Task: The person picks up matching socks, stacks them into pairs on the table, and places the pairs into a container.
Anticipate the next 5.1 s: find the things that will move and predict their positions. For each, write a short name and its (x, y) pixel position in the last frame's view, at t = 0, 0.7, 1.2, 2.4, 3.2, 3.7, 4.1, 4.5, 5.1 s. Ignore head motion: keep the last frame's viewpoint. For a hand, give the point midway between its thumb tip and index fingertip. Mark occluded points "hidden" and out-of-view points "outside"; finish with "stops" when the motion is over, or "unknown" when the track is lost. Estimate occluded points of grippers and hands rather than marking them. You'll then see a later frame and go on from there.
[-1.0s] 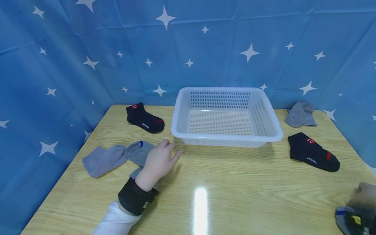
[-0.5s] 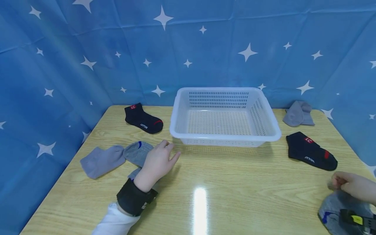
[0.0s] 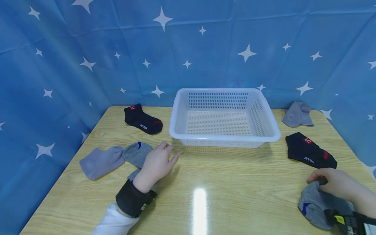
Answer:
gray ribbed sock with blue logo: (317, 205) (284, 205) (275, 206) (228, 173) (225, 183) (221, 189) (224, 183) (224, 176) (218, 171)
left hand: (176, 152) (178, 155) (180, 156) (206, 183) (209, 190) (205, 187) (204, 184) (203, 172) (202, 162)
right hand: (313, 183) (271, 181) (259, 179) (224, 202) (232, 189) (239, 186) (241, 177) (242, 170) (246, 166)

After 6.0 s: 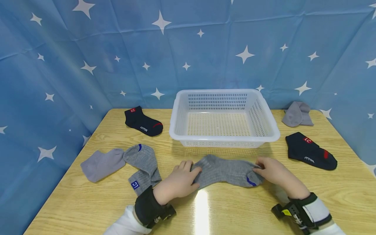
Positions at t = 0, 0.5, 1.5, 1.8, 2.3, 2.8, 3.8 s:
gray ribbed sock with blue logo: (223, 171) (223, 170) (223, 168) (223, 167) (221, 166) (216, 163) (210, 166)
left hand: (199, 176) (199, 177) (201, 179) (202, 176) (203, 176) (214, 179) (215, 183)
right hand: (254, 169) (254, 171) (258, 171) (255, 163) (243, 159) (227, 173) (223, 188)

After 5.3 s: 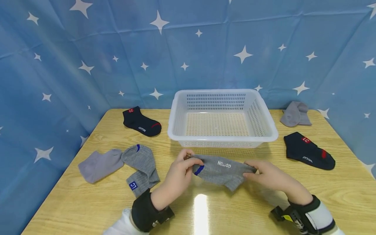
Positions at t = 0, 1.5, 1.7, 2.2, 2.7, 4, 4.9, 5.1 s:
left hand: (196, 163) (198, 164) (197, 165) (195, 169) (195, 170) (199, 170) (201, 179) (198, 181)
right hand: (240, 171) (246, 166) (247, 161) (250, 157) (252, 159) (253, 160) (245, 182) (248, 179)

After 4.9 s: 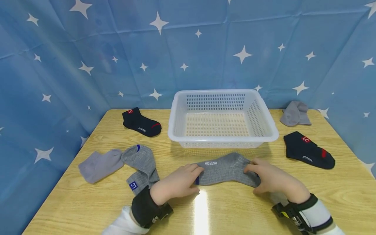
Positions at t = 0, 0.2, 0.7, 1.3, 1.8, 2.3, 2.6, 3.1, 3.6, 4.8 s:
left hand: (201, 179) (198, 182) (195, 180) (196, 168) (194, 171) (191, 168) (193, 171) (192, 168) (193, 154) (193, 164)
right hand: (246, 182) (249, 178) (252, 178) (253, 172) (253, 172) (252, 170) (253, 167) (252, 166) (253, 158) (251, 154)

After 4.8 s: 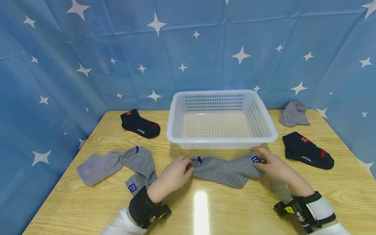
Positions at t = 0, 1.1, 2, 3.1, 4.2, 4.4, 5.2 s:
left hand: (192, 166) (200, 177) unknown
right hand: (250, 155) (249, 161) (251, 167) (243, 177) (241, 175) (241, 175) (242, 165)

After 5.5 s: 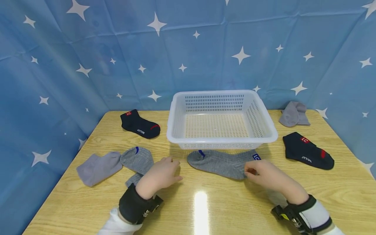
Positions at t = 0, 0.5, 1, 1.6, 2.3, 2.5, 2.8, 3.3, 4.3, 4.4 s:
gray ribbed sock with blue logo: (140, 164) (140, 164) (146, 170) (148, 174) (163, 182) (166, 185) (173, 190) (181, 196) (205, 198) (206, 198)
left hand: (181, 171) (167, 167) (148, 159) (154, 161) (167, 167) (169, 169) (174, 174) (184, 184) (204, 187) (205, 187)
right hand: (244, 174) (243, 181) (243, 183) (242, 183) (242, 184) (241, 184) (241, 184) (241, 184) (219, 204) (219, 204)

